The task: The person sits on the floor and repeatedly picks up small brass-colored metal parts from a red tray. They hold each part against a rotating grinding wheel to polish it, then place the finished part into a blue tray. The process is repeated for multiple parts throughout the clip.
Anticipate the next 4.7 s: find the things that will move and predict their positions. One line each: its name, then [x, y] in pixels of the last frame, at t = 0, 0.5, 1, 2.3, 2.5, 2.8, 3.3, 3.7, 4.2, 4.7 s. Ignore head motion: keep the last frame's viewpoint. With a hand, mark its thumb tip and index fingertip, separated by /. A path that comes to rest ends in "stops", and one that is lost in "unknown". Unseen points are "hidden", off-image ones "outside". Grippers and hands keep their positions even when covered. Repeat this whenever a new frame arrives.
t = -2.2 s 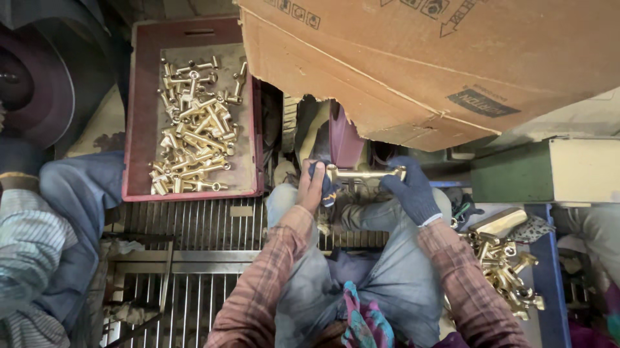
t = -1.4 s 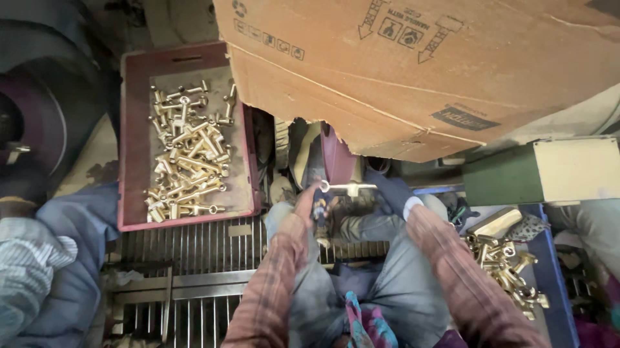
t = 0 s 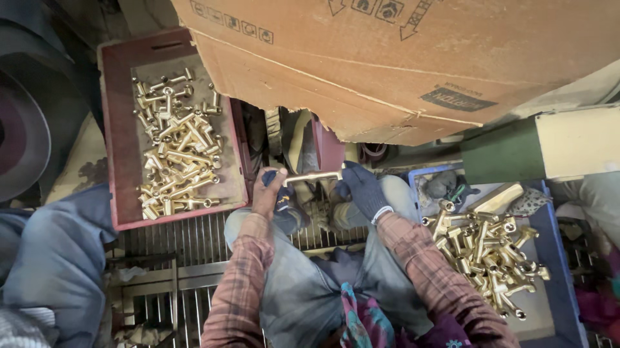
brass T-shaped fitting: [314, 176] [312, 176] [318, 187] [349, 194] [349, 190] [351, 179] [347, 170] [345, 172] [351, 180] [347, 170]
dark blue cloth pad: [277, 189] [278, 192] [276, 196] [302, 209] [311, 205] [312, 191] [319, 188] [320, 192] [325, 199] [315, 186]
left hand: [284, 172]/[279, 174] [281, 165]/[281, 178] [291, 192]/[282, 182] [293, 187]/[302, 189] [303, 178]/[311, 181] [305, 169]/[313, 172] [305, 164]/[313, 165] [307, 168]/[316, 171] [311, 176]/[318, 178] [304, 163]/[310, 165]
right hand: [346, 172]/[340, 168] [346, 168]/[338, 178] [357, 190]/[351, 175] [372, 190]/[371, 188] [374, 186]/[374, 177] [372, 174]/[374, 161] [364, 162]/[366, 162] [363, 161]/[362, 165] [376, 173]/[375, 173] [366, 167]/[368, 159]

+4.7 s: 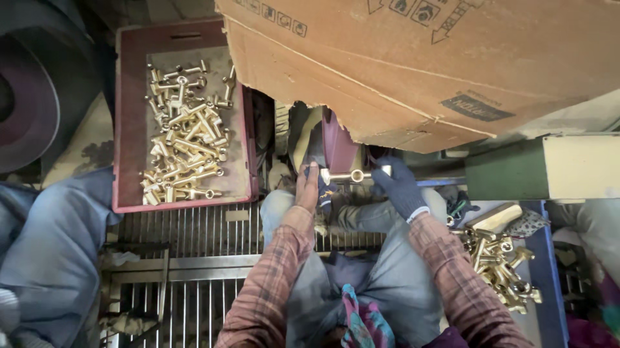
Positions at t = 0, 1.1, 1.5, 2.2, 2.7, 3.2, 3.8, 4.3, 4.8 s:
brass T-shaped fitting: [356, 175] [329, 180] [321, 180] [319, 175] [324, 186] [319, 180] [268, 168] [227, 172] [227, 172]
dark blue cloth pad: [322, 189] [287, 188] [286, 184] [290, 188] [284, 194] [286, 191] [242, 164] [270, 225] [286, 230]
left hand: [313, 164]/[318, 167] [307, 187]/[294, 174] [298, 173]/[291, 171] [293, 159]/[294, 170] [298, 190]/[290, 180] [293, 175]/[293, 178] [262, 159]/[244, 146] [281, 228]/[261, 210] [299, 224]/[286, 220]
right hand: [376, 173]/[378, 165] [370, 186]/[366, 169] [358, 176]/[355, 167] [358, 163]/[351, 171] [368, 190]/[363, 175] [357, 173]/[352, 179] [356, 207]/[352, 215] [461, 237]/[461, 232] [446, 240]/[465, 228]

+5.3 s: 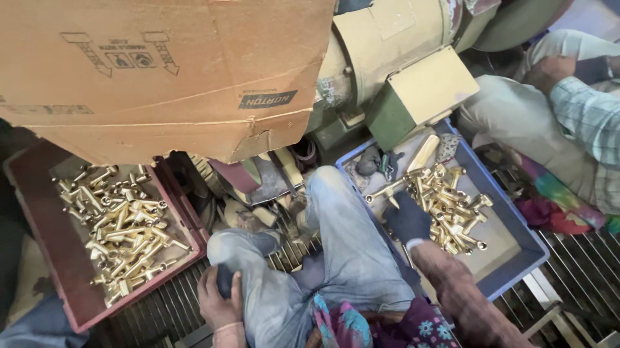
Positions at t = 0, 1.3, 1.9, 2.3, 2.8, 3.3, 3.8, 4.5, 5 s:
brass T-shaped fitting: [389, 190] [265, 198] [264, 197] [261, 198] [260, 198] [265, 202] [260, 200] [266, 194] [258, 219]
dark blue cloth pad: [225, 279] [239, 222] [253, 220] [253, 221] [254, 221] [261, 229] [237, 225] [256, 216] [225, 248]
left hand: [238, 273]/[217, 267] [229, 211]/[232, 207] [232, 207]/[243, 206] [232, 206]/[244, 206] [235, 208]/[241, 207] [242, 214]/[250, 212] [223, 214]/[227, 209] [237, 204]/[252, 205] [236, 241]/[224, 230]
right hand: [388, 208]/[394, 198] [284, 191]/[282, 179] [277, 186]/[278, 178] [271, 182]/[275, 183] [270, 180]/[276, 186] [279, 182]/[287, 189] [281, 194]/[278, 179] [274, 180]/[283, 186] [292, 208]/[285, 200]

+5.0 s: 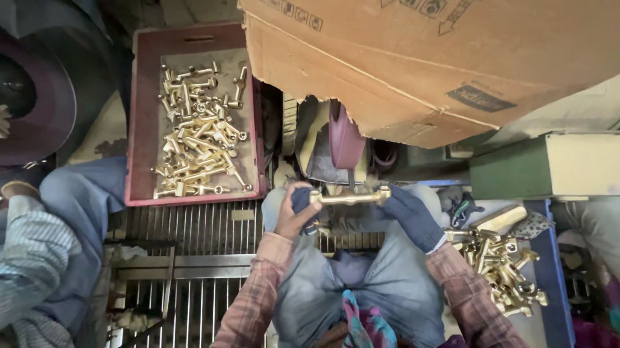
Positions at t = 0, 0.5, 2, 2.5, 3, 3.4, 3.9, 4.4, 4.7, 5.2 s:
brass T-shaped fitting: [351, 197] [325, 184] [323, 181] [323, 180] [325, 204] [337, 220] [356, 189] [353, 180] stops
dark blue cloth pad: [304, 205] [283, 188] [286, 189] [286, 195] [284, 212] [301, 237] [314, 198] [323, 191] [323, 193] [325, 200]
left hand: [318, 204]/[311, 188] [297, 186]/[289, 175] [294, 172]/[292, 177] [290, 168]/[291, 182] [295, 205]/[290, 198] [303, 206]/[310, 213] [311, 176]/[317, 179] [314, 168]/[316, 169] [313, 168]/[316, 171] [315, 176]/[319, 178]
right hand: [385, 204]/[380, 193] [357, 186]/[359, 169] [355, 174]/[349, 173] [357, 170]/[348, 178] [362, 201]/[365, 193] [373, 234]/[375, 212] [383, 187]/[383, 175] [376, 174]/[378, 167] [373, 168]/[372, 174] [371, 176]/[368, 175]

